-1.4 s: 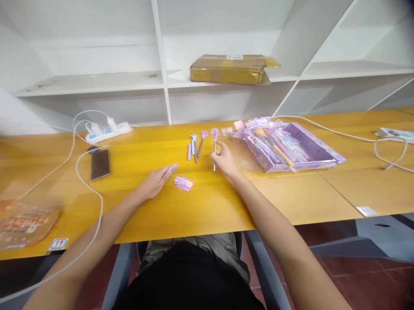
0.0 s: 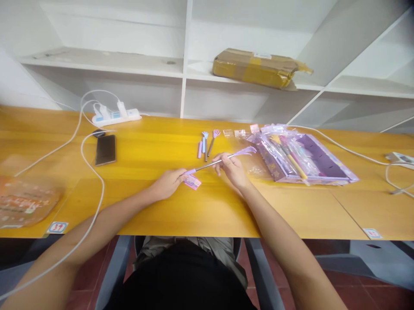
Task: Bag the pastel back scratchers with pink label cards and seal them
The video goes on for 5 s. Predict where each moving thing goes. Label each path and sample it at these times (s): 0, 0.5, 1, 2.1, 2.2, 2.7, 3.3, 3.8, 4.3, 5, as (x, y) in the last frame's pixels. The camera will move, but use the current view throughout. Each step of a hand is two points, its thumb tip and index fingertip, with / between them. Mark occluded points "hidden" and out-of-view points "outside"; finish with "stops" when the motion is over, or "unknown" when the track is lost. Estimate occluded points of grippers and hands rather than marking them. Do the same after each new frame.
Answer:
purple telescopic back scratcher: (223, 160) (223, 157) (218, 158) (213, 161) (212, 161) (212, 161) (209, 163) (206, 165) (204, 167) (203, 168)
right hand: (224, 156)/(214, 161) (241, 143)/(228, 146) (239, 143)/(230, 152) (230, 147)/(222, 155) (229, 148)/(221, 156) (228, 148)/(220, 156) (223, 151)/(215, 158) (217, 155)/(210, 162) (213, 158)/(206, 164) (211, 162)/(204, 168)

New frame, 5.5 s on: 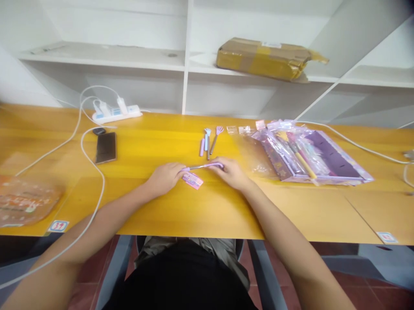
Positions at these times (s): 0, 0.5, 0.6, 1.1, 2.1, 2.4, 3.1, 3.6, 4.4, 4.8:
purple telescopic back scratcher: (204, 166) (195, 176) (197, 178) (210, 198) (223, 210) (225, 205) (206, 207) (206, 207) (225, 198) (229, 208)
purple handle grip: (183, 171) (179, 174) (180, 177) (123, 190) (130, 199) (145, 201) (187, 207) (187, 206) (156, 194) (140, 204)
left hand: (188, 171)/(188, 173) (183, 178)/(177, 177) (183, 179)/(176, 178) (124, 188)/(121, 189) (130, 202)/(129, 200) (146, 205)/(147, 201) (190, 210)/(188, 209) (189, 209)/(186, 209) (156, 200)/(157, 200) (142, 208)/(143, 202)
right hand: (212, 164)/(211, 165) (199, 178)/(199, 178) (204, 180)/(203, 180) (297, 205)/(291, 208) (314, 223)/(312, 218) unknown

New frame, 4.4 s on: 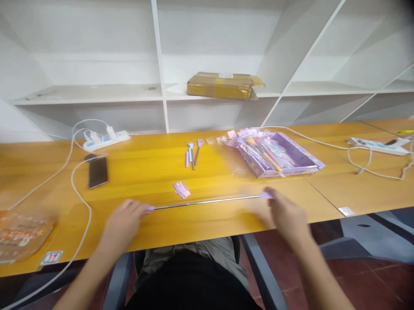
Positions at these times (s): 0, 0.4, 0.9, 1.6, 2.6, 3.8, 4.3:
purple telescopic back scratcher: (210, 201) (217, 212) (215, 209) (214, 200) (198, 209) (218, 204) (217, 202)
purple handle grip: (149, 208) (135, 221) (134, 220) (138, 210) (177, 211) (134, 212) (133, 211)
left hand: (149, 214)/(151, 214) (137, 224)/(138, 220) (134, 223)/(136, 217) (138, 212)/(139, 209) (179, 213)/(175, 214) (134, 214)/(134, 212) (133, 213)/(132, 211)
right hand: (272, 204)/(265, 194) (289, 203)/(288, 201) (291, 203)/(288, 201) (281, 198)/(277, 193) (213, 209)/(211, 210) (291, 204)/(287, 202) (289, 201)/(286, 201)

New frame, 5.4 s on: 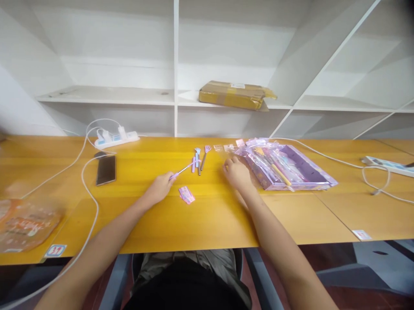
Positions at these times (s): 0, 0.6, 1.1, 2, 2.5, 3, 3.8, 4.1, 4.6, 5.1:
purple telescopic back scratcher: (187, 167) (180, 162) (191, 173) (198, 172) (194, 177) (187, 181) (172, 173) (167, 179) (164, 174) (164, 174)
purple handle grip: (173, 177) (169, 173) (182, 190) (209, 181) (208, 181) (203, 185) (193, 183) (190, 187) (187, 186) (182, 191)
clear plastic sleeve: (231, 166) (234, 170) (178, 178) (138, 159) (131, 155) (141, 160) (142, 159) (154, 173) (157, 169) (167, 175)
left hand: (175, 177)/(174, 182) (167, 176)/(171, 176) (194, 198)/(192, 198) (161, 166)/(163, 172) (162, 167)/(164, 172) (165, 168)/(166, 173) (165, 168)/(164, 171) (183, 185)/(184, 185) (177, 179)/(176, 181) (187, 189)/(189, 191)
right hand: (224, 166)/(226, 167) (235, 166)/(235, 165) (193, 192)/(190, 195) (204, 181)/(205, 184) (203, 181)/(202, 185) (200, 185)/(199, 188) (199, 188)/(197, 191) (195, 193)/(193, 192) (197, 191)/(194, 187) (194, 196)/(191, 183)

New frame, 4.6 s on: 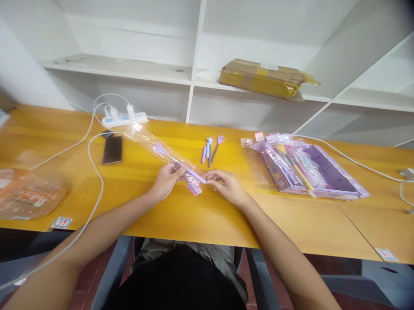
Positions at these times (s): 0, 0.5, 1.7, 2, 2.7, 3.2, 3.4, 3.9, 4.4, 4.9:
purple telescopic back scratcher: (173, 159) (172, 160) (178, 156) (181, 155) (196, 155) (202, 172) (197, 199) (189, 215) (187, 223) (187, 228)
purple handle grip: (196, 176) (191, 180) (192, 178) (194, 179) (199, 182) (203, 200) (199, 226) (185, 248) (184, 259) (181, 263)
clear plastic sleeve: (165, 153) (174, 161) (176, 156) (179, 155) (195, 158) (202, 176) (197, 208) (186, 227) (185, 238) (185, 240)
pink label card: (193, 186) (193, 186) (193, 186) (193, 186) (193, 186) (193, 186) (193, 186) (193, 186) (203, 178) (199, 180)
left hand: (187, 166)/(184, 169) (197, 178)/(197, 181) (202, 191)/(198, 188) (202, 190)/(200, 190) (197, 185)/(192, 195) (197, 202)/(190, 207) (194, 179)/(193, 178) (191, 176)/(189, 182) (192, 176)/(190, 181) (195, 177)/(194, 180)
right hand: (206, 181)/(203, 177) (202, 187)/(200, 172) (202, 184)/(202, 183) (199, 189)/(199, 188) (203, 184)/(199, 196) (202, 185)/(197, 186) (199, 209)/(198, 208) (198, 186)/(194, 176) (201, 179)/(204, 178) (205, 181)/(202, 178)

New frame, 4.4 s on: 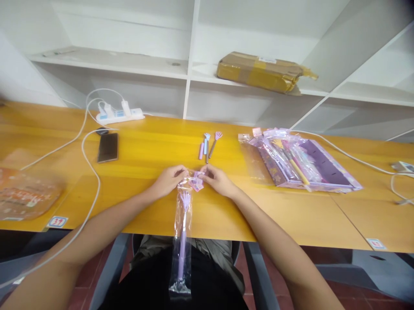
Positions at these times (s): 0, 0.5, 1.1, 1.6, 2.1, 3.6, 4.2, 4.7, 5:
purple telescopic back scratcher: (184, 220) (185, 225) (187, 227) (187, 227) (186, 226) (189, 223) (189, 223) (189, 222) (193, 215)
purple handle grip: (182, 255) (179, 258) (181, 260) (180, 260) (180, 259) (182, 257) (184, 256) (184, 256) (191, 249)
clear plastic sleeve: (182, 234) (182, 236) (184, 234) (184, 234) (184, 234) (186, 233) (187, 232) (187, 233) (192, 224)
pink label card: (200, 175) (194, 177) (196, 176) (191, 177) (191, 177) (193, 183) (191, 180) (194, 181) (195, 175)
left hand: (189, 172)/(187, 178) (192, 174)/(192, 177) (192, 173)/(193, 180) (192, 173)/(193, 179) (191, 171)/(192, 178) (197, 184)/(196, 181) (198, 187)/(195, 185) (195, 186)/(194, 186) (197, 193)/(196, 179)
right hand: (198, 175)/(201, 174) (202, 178)/(200, 175) (201, 178)/(198, 171) (197, 183)/(194, 176) (197, 183)/(194, 174) (202, 175)/(200, 167) (198, 184)/(199, 186) (196, 184)/(202, 176) (200, 178)/(206, 171)

